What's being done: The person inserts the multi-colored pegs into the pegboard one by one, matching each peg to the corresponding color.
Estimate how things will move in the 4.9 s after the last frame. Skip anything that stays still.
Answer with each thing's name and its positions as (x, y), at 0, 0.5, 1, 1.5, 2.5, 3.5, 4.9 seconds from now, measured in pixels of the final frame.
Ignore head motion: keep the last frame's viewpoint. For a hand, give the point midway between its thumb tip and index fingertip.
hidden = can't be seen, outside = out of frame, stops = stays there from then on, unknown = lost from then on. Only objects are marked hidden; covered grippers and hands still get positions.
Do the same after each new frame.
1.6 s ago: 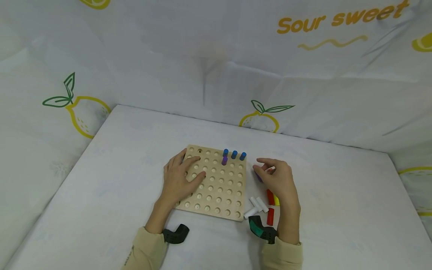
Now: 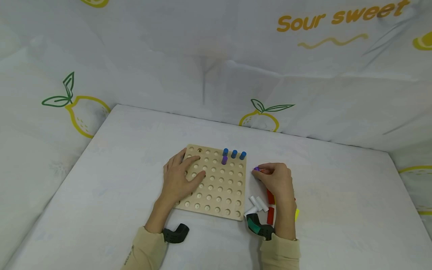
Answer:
purple peg: (257, 171) (257, 171) (256, 169) (252, 161) (238, 157) (233, 159) (234, 161)
right hand: (261, 171) (259, 172) (259, 170) (255, 163) (242, 158) (236, 161) (237, 163)

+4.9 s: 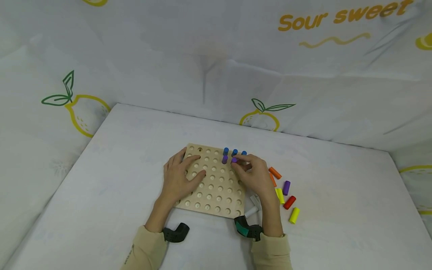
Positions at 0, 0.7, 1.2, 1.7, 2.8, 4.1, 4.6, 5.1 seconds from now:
right hand: (238, 163) (238, 162) (238, 163) (237, 163) (238, 163) (245, 160) (272, 163) (293, 179)

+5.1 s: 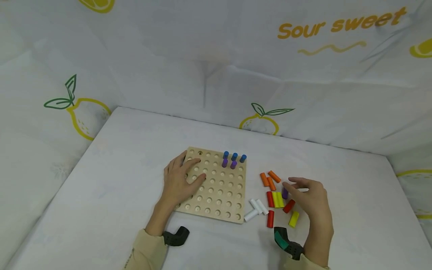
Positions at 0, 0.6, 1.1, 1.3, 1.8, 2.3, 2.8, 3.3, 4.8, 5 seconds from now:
purple peg: (285, 193) (286, 191) (290, 184) (290, 181) (279, 171) (259, 165) (249, 166) (244, 167) stops
right hand: (293, 183) (291, 188) (294, 185) (293, 181) (283, 171) (265, 165) (253, 167) (248, 167) stops

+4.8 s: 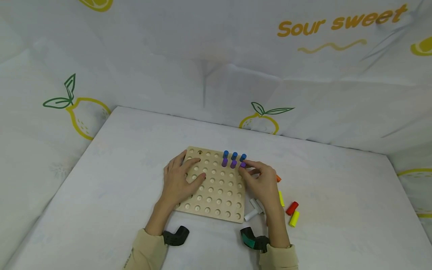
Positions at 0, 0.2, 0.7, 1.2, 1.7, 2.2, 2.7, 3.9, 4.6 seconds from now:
orange peg: hidden hidden hidden hidden (263, 176) (262, 176) (260, 176) (252, 168) (244, 165)
right hand: (247, 166) (247, 166) (261, 167) (267, 169) (269, 175) (266, 179) (264, 178) (256, 169) (247, 167)

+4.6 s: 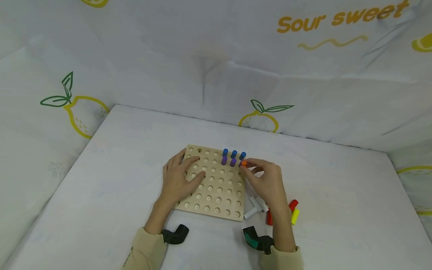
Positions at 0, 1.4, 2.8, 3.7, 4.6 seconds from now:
orange peg: (244, 164) (224, 168) stops
right hand: (247, 166) (226, 170) (226, 171) (264, 163) (274, 175)

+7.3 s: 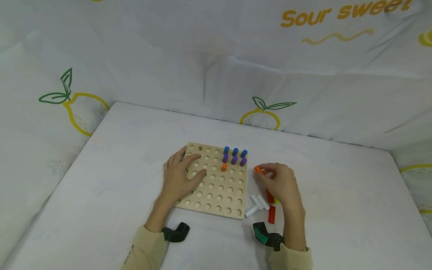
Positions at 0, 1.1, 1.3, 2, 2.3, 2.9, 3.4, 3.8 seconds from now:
orange peg: (259, 170) (250, 163) (249, 163) (245, 162) (242, 162) (234, 165) stops
right hand: (263, 172) (253, 166) (252, 166) (248, 165) (244, 165) (237, 169) stops

